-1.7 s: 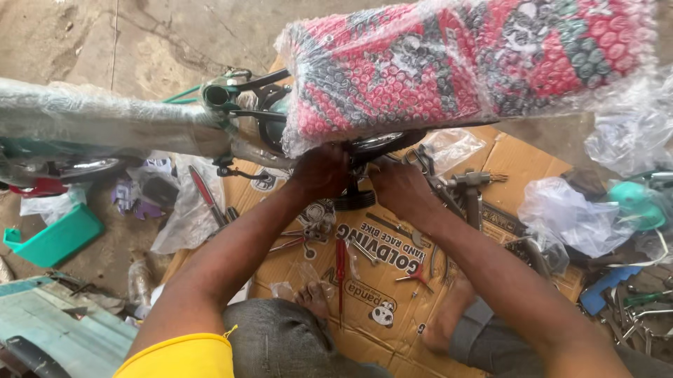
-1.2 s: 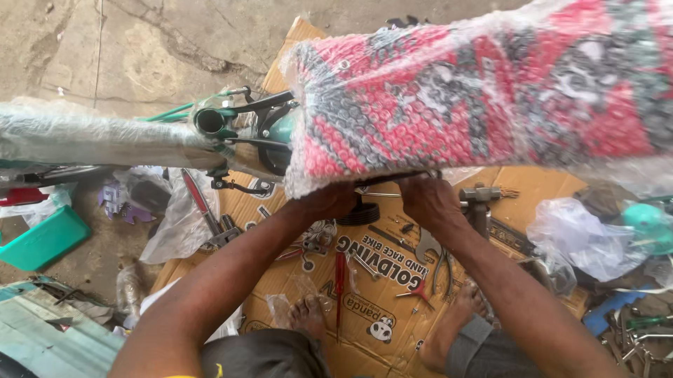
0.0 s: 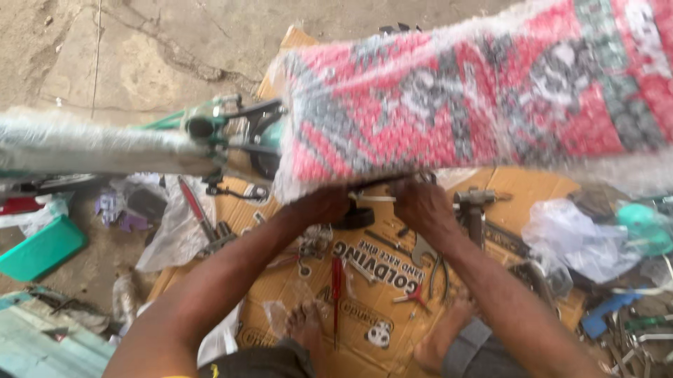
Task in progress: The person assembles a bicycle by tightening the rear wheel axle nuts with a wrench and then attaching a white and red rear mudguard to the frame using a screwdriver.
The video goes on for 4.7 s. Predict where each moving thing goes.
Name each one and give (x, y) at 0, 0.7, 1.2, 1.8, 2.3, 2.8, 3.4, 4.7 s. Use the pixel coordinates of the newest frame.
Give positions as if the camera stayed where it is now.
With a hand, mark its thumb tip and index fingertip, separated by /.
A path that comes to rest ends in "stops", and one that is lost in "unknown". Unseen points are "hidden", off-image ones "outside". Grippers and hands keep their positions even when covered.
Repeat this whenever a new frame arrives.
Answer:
long silver offset ring spanner: (385, 198) (370, 205) (392, 196) (373, 198) (394, 193) (384, 204) (377, 204) (371, 206)
left hand: (360, 205)/(359, 203) (344, 189)/(339, 182) (348, 193)/(346, 187) (343, 198)/(340, 192) (345, 185)/(339, 177) (362, 212)/(359, 216) (344, 190)/(340, 183) (343, 191)/(338, 183)
right hand: (406, 199)/(405, 200) (386, 219)/(372, 203) (423, 199)/(420, 197) (381, 199)/(374, 186) (423, 202)/(420, 198) (404, 193)/(408, 202) (398, 226)/(389, 210) (392, 218)/(373, 201)

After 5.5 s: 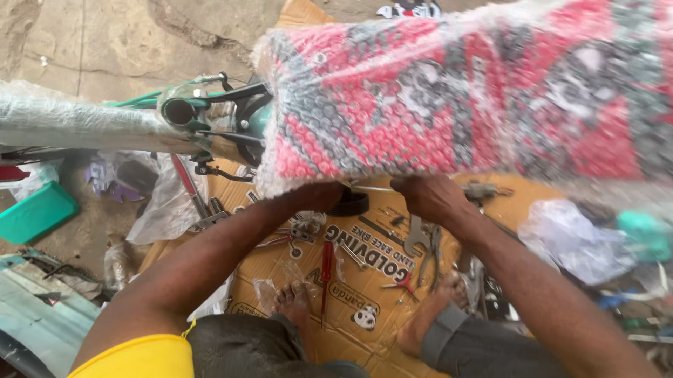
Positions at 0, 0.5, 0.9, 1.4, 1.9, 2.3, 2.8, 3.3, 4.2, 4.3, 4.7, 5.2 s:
long silver offset ring spanner: (383, 189) (373, 179) (374, 172) (385, 183) (386, 178) (385, 174) (377, 188) (368, 184) (383, 190) (381, 188) (371, 179) (398, 176)
left hand: (356, 198)/(359, 197) (339, 169)/(333, 161) (338, 165)/(333, 156) (342, 178)/(341, 171) (338, 170)/(336, 156) (334, 167)/(321, 155) (338, 183)/(339, 180) (343, 179)/(334, 161) (348, 203)/(343, 201) (348, 200)/(342, 199) (342, 176)/(331, 161) (345, 175)/(333, 161)
right hand: (412, 190)/(406, 189) (379, 183)/(370, 162) (392, 180)/(381, 167) (414, 185)/(400, 180) (410, 182)/(400, 179) (413, 177)/(405, 174) (399, 184)/(393, 185) (382, 190)/(373, 178) (419, 190)/(403, 186) (417, 189)/(400, 185) (386, 191)/(377, 174) (423, 188)/(424, 185)

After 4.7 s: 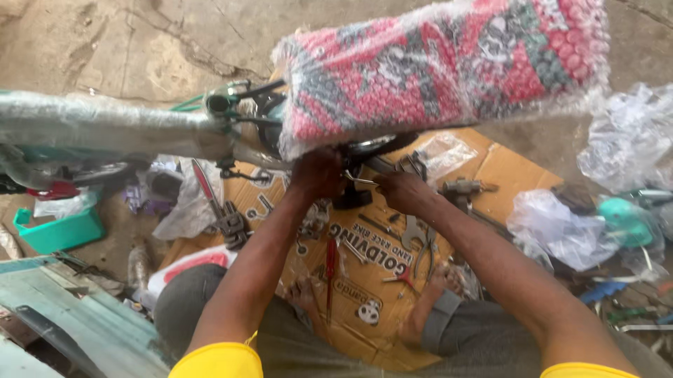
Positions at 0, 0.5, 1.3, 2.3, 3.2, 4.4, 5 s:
long silver offset ring spanner: (368, 181) (392, 180) hidden (378, 175) (383, 178) (403, 192) (403, 192)
small open-ended spanner: hidden hidden hidden hidden hidden (362, 195) (338, 168)
left hand: (341, 178)/(331, 166) (344, 176)/(333, 165) (341, 200)/(339, 199) (343, 163)/(342, 155) (342, 173)/(335, 161) (278, 144)/(295, 139) (277, 128)/(309, 131)
right hand: (382, 192)/(373, 178) (416, 189)/(417, 188) (400, 193)/(388, 188) (392, 183)/(392, 174) (408, 182)/(394, 178) (350, 204)/(353, 202) (334, 178)/(334, 166)

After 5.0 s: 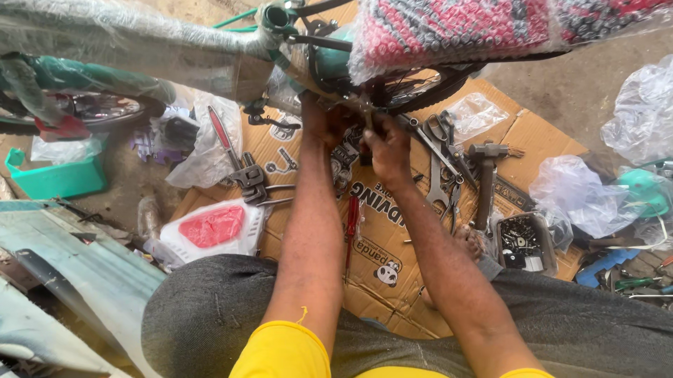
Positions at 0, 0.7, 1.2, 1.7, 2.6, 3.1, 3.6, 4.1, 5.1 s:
teal children's bicycle in plastic wrap: (282, 63) (282, 63) (282, 63) (282, 63) (282, 63) (282, 63) (282, 63) (282, 63) (281, 42)
small open-ended spanner: (369, 122) (364, 92) (363, 95) (365, 96) (362, 101) (356, 103) (339, 118) (360, 103) (362, 81)
left hand: (308, 72)/(343, 78) (316, 83)/(332, 78) (322, 84)/(331, 79) (310, 71)/(339, 62) (329, 68)/(340, 60) (346, 72)/(345, 56) (336, 76)/(346, 75) (344, 77)/(350, 70) (321, 57)/(336, 46)
right hand: (364, 132)/(364, 120) (338, 94)/(345, 84) (338, 93)/(343, 82) (343, 82)/(342, 75) (342, 92)/(345, 96) (346, 92)/(343, 93) (326, 114)/(325, 115) (348, 93)/(354, 104) (349, 64)/(359, 50)

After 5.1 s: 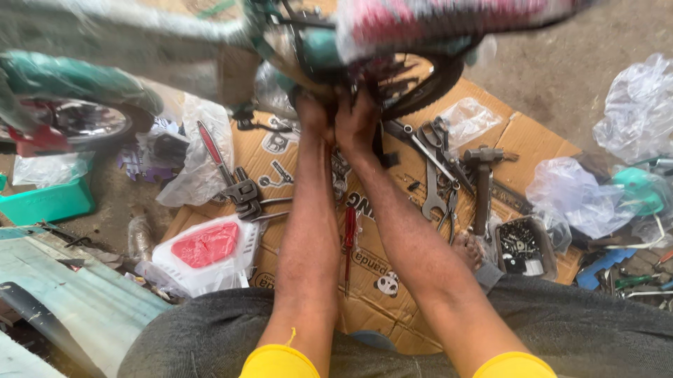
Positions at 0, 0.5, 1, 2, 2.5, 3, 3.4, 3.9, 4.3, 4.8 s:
teal children's bicycle in plastic wrap: (268, 58) (262, 30) (263, 41) stops
small open-ended spanner: (353, 92) (348, 67) (393, 87) (362, 76) (356, 74) (357, 68) (360, 68) (364, 78) (366, 85) (347, 70)
left hand: (311, 69)/(325, 57) (307, 42)/(323, 36) (309, 47)/(328, 60) (313, 57)/(334, 44) (316, 61)/(330, 54) (316, 60)/(329, 58) (318, 60)/(334, 63) (322, 62)/(340, 59) (321, 59)/(342, 54) (320, 53)/(334, 44)
right hand: (339, 75)/(349, 61) (329, 59)/(336, 62) (379, 86)/(380, 87) (339, 80)/(342, 83) (336, 79)/(336, 84) (332, 72)/(336, 74) (353, 82)/(353, 90) (366, 92)/(377, 87) (368, 90)/(373, 83) (339, 69)/(349, 76)

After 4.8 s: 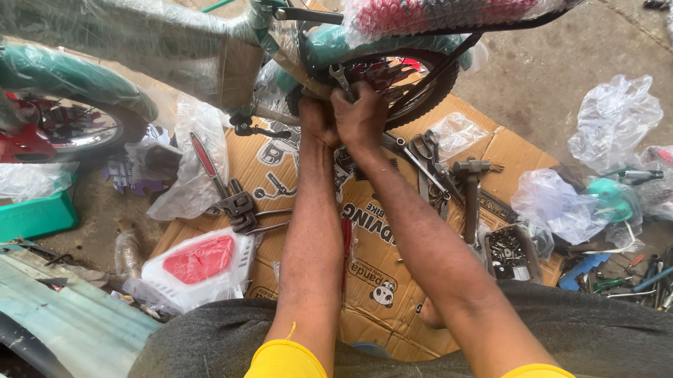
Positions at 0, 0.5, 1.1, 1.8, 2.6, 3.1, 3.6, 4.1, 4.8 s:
teal children's bicycle in plastic wrap: (271, 61) (273, 61) (270, 60) (270, 63) (269, 60) (272, 60) (270, 65) (273, 62) (265, 48)
small open-ended spanner: (345, 86) (360, 101) (353, 99) (356, 100) (356, 110) (370, 78) (365, 88) (357, 91) (389, 98)
left hand: (319, 69)/(333, 61) (319, 75)/(338, 78) (314, 77)/(337, 79) (313, 80)/(344, 79) (314, 73)/(338, 68) (321, 77)/(342, 72) (316, 78)/(342, 77) (317, 78)/(343, 75) (311, 83)/(332, 74)
right hand: (338, 85)/(346, 92) (368, 104)/(367, 99) (361, 97)/(363, 98) (367, 107)/(366, 102) (366, 118)/(365, 108) (366, 87)/(384, 47) (360, 84)/(369, 69) (365, 89)/(374, 89) (390, 104)/(395, 99)

